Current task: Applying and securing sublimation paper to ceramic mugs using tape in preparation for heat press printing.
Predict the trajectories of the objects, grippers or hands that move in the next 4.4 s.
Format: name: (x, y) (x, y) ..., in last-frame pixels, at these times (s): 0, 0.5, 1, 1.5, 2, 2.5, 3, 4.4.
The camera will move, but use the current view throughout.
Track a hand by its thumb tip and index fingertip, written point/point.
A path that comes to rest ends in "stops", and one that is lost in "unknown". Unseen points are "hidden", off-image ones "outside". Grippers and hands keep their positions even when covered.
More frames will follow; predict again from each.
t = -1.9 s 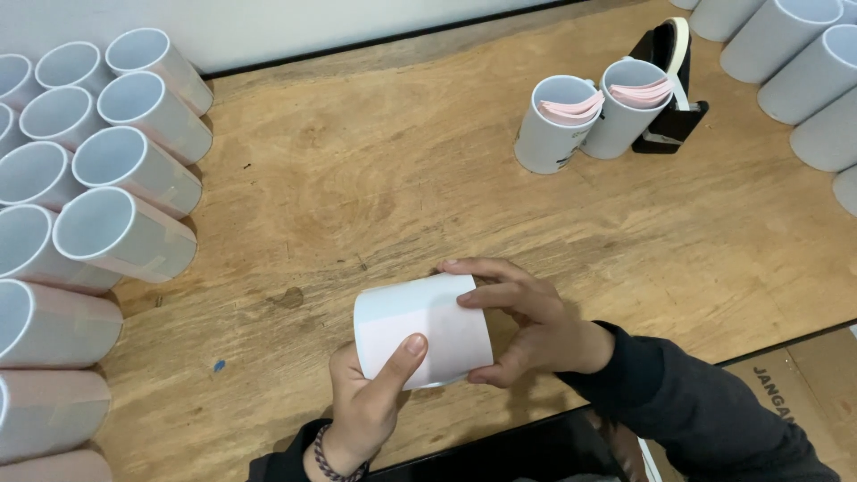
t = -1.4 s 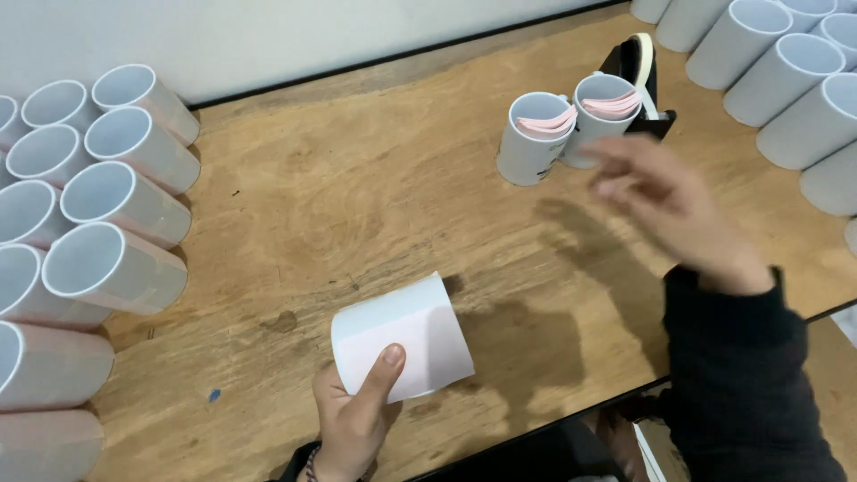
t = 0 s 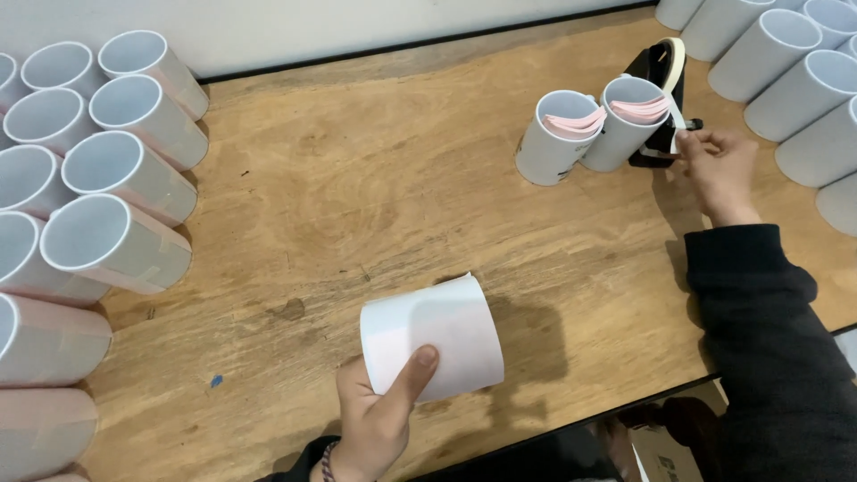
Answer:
white mug wrapped in pink paper: (431, 340) (435, 346) (430, 352) (433, 354) (430, 356) (434, 359) (429, 352) (458, 328)
short strip of tape: (679, 130) (658, 169) (455, 352) (452, 353) (451, 357) (439, 335) (428, 315) (458, 281)
left hand: (425, 354)/(411, 397) (437, 366)/(431, 399) (441, 378)/(450, 360) (443, 382)/(448, 384) (445, 391)/(447, 394) (448, 400)/(441, 411) (413, 349)/(434, 329) (441, 377)/(441, 346)
right hand: (678, 129)/(675, 146) (667, 172)/(663, 172) (467, 345)/(461, 357) (457, 354)/(456, 351) (454, 366)/(485, 340) (449, 372)/(442, 352) (460, 404)/(450, 314) (507, 376)/(507, 281)

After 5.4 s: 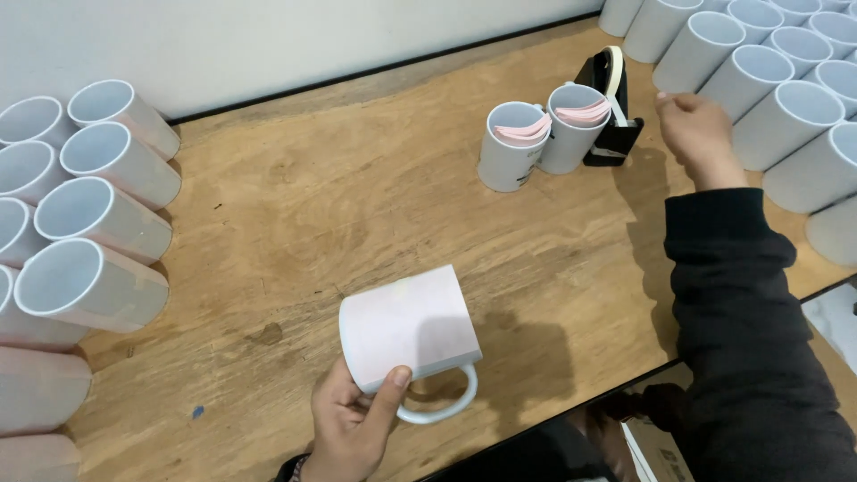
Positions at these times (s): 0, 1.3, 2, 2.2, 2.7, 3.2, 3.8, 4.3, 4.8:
white mug wrapped in pink paper: (408, 329) (392, 330) (397, 329) (400, 332) (395, 327) (401, 333) (411, 357) (425, 428) outside
short strip of tape: hidden (627, 148) (442, 372) (436, 370) (434, 370) hidden hidden hidden hidden
left hand: (402, 376)/(400, 360) (386, 376)/(390, 336) (404, 380)/(404, 350) (414, 380)/(410, 362) (411, 378)/(408, 365) (403, 380)/(410, 349) (397, 387)/(401, 381) (396, 481)/(383, 441) outside
right hand: (662, 91)/(662, 101) (629, 140)/(628, 157) (449, 368)/(451, 372) (442, 368)/(441, 367) (434, 359)/(436, 360) (431, 375)/(442, 356) (442, 421)/(456, 326) (465, 416)/(423, 407) outside/(402, 418)

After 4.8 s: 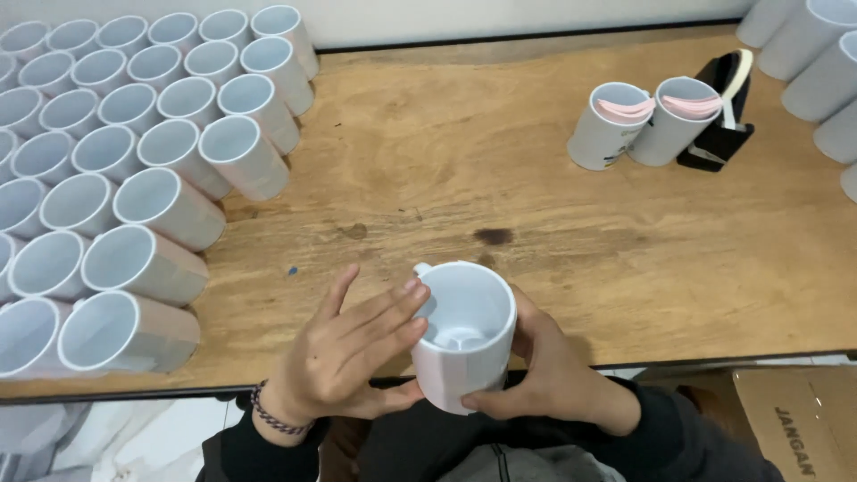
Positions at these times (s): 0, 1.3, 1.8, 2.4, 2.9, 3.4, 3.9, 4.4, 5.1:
white mug wrapped in pink paper: (463, 335) (213, 221) (216, 210) (241, 202) hidden hidden hidden hidden hidden
white ceramic mug: hidden hidden hidden hidden outside outside outside outside (615, 192)
left hand: (434, 381)/(425, 319) (231, 266)/(183, 232) (232, 257)/(195, 235) (266, 248)/(245, 254) (632, 258)/(629, 237) outside outside outside (489, 181)/(534, 171)
right hand: (464, 400)/(468, 282) (219, 265)/(220, 201) (221, 254)/(239, 197) (264, 241)/(277, 191) (669, 243)/(687, 219) outside outside outside (589, 235)/(607, 172)

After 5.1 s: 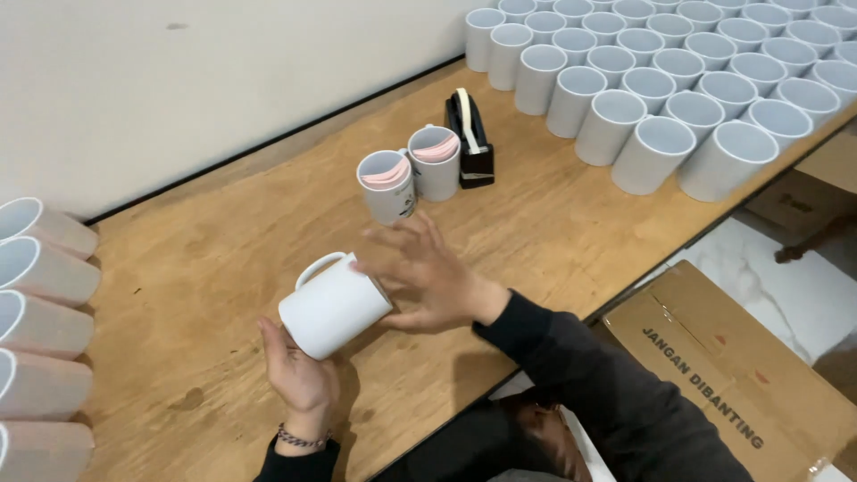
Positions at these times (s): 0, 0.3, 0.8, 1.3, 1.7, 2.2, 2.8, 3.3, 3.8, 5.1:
white ceramic mug: (335, 308) (313, 307) (309, 311) (285, 320) (275, 326) (275, 329) (274, 329) (287, 339) (252, 347) (273, 310)
pink sublimation paper sheet: hidden hidden hidden (372, 181) (372, 178) (367, 163) (372, 160) (372, 273) (314, 326) (333, 350)
left hand: (257, 321)/(309, 282) (264, 329)/(293, 291) (279, 331)/(309, 298) (271, 337)/(308, 298) (270, 338)/(309, 299) (271, 339)/(313, 301) (271, 340)/(309, 303) (285, 341)/(332, 307) (289, 336)/(324, 316) (311, 356)/(325, 371)
right hand: (373, 322)/(353, 269) (452, 167)/(452, 152) (368, 228)/(356, 172) (369, 175)/(371, 179) (371, 165)/(378, 176) (368, 146)/(362, 141) (377, 165)/(376, 144) (324, 243)/(328, 261) (285, 322)/(282, 298) (365, 368)/(351, 322)

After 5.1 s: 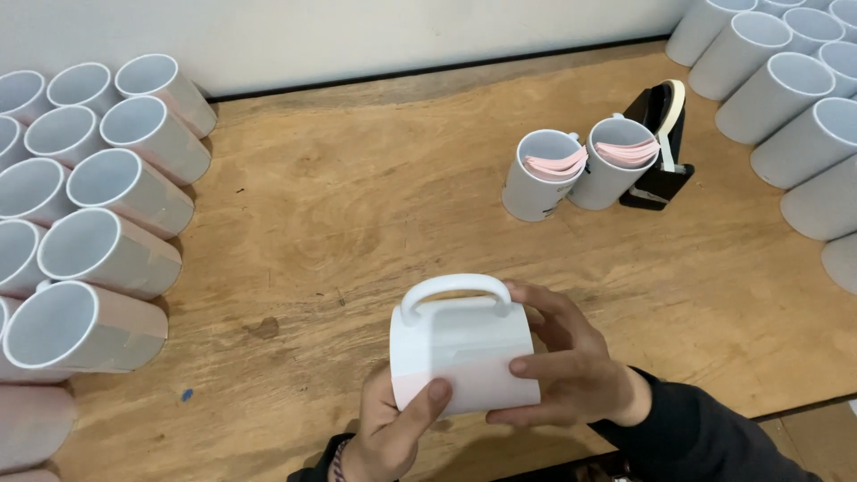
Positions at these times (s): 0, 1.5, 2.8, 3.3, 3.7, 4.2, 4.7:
pink sublimation paper sheet: (467, 384) (465, 373) (463, 372) (456, 366) (456, 374) (455, 381) (460, 387)
short strip of tape: hidden hidden hidden hidden hidden (678, 164) (670, 185)
left hand: (439, 381)/(446, 401) (447, 371)/(468, 358) (445, 366)/(444, 393) (435, 356)/(449, 357) (433, 363)/(448, 349) (436, 367)/(457, 341) (442, 374)/(464, 355)
right hand: (496, 418)/(516, 371) (501, 403)/(516, 352) (500, 404)/(515, 356) (546, 412)/(527, 298) (693, 150)/(682, 168) (686, 165)/(687, 163) (673, 176)/(671, 191)

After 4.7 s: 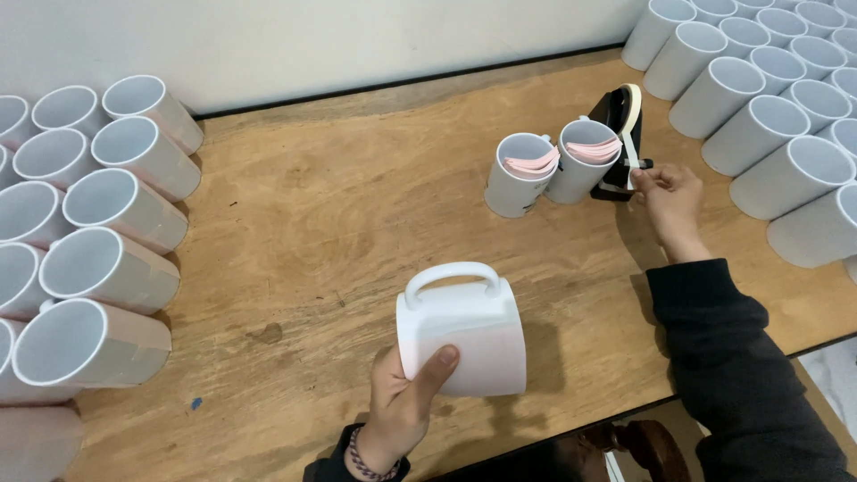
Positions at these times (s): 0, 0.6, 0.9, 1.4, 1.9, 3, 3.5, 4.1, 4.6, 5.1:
white ceramic mug: (461, 339) (469, 340) (471, 342) (469, 343) (473, 343) (472, 338) (472, 325) (483, 331) (486, 333) (462, 318)
pink sublimation paper sheet: (463, 361) (474, 365) (474, 368) (475, 369) (479, 369) (472, 350) (472, 330) (483, 336) (486, 337) (463, 322)
short strip of tape: (632, 178) (539, 335) (491, 339) (484, 342) hidden (467, 326) (473, 289) (482, 297) (486, 298) (458, 281)
left hand: (448, 351)/(465, 334) (465, 356)/(474, 367) (467, 359)/(487, 346) (470, 363)/(487, 350) (471, 365)/(477, 376) (460, 355)/(459, 315) (454, 368)/(443, 352) (466, 383)/(456, 347) (468, 386)/(455, 350) (449, 366)/(439, 340)
right hand: (634, 169)/(633, 183) (547, 336)/(536, 348) (497, 344)/(490, 342) (494, 348)/(494, 343) (494, 345)/(484, 340) (502, 391)/(518, 296) (517, 381)/(534, 284) (528, 384)/(540, 294) (533, 385)/(543, 292) (661, 167)/(653, 156)

